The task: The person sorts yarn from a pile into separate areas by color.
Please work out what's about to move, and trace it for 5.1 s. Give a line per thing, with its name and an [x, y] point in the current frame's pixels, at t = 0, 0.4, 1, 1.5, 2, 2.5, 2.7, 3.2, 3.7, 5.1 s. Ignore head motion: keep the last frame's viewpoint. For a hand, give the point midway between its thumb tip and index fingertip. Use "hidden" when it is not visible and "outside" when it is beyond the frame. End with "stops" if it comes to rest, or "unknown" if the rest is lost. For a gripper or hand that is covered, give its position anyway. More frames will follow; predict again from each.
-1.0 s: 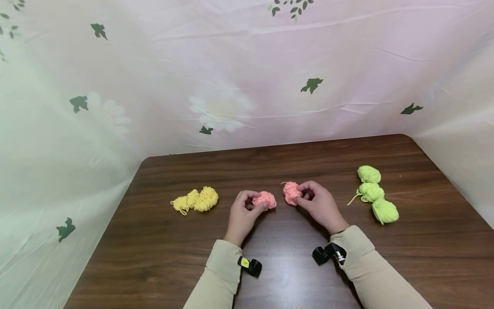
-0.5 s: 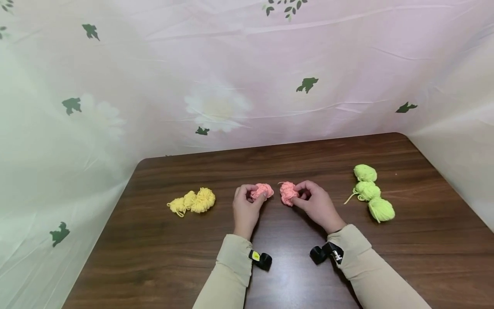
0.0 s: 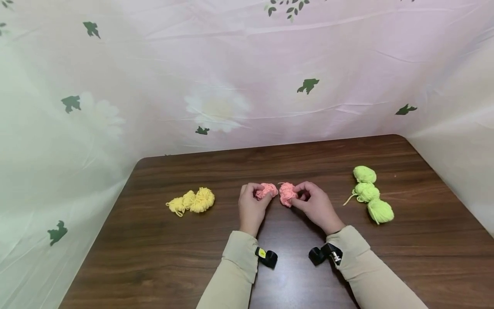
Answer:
pink yarn ball: [267, 191] [272, 192] [275, 193] [277, 193] [276, 194] [277, 194] [277, 194] [275, 191] [277, 189] [279, 192]
left hand: [272, 192] [278, 196] [279, 197] [280, 199] [282, 199] [281, 199] [281, 198] stops

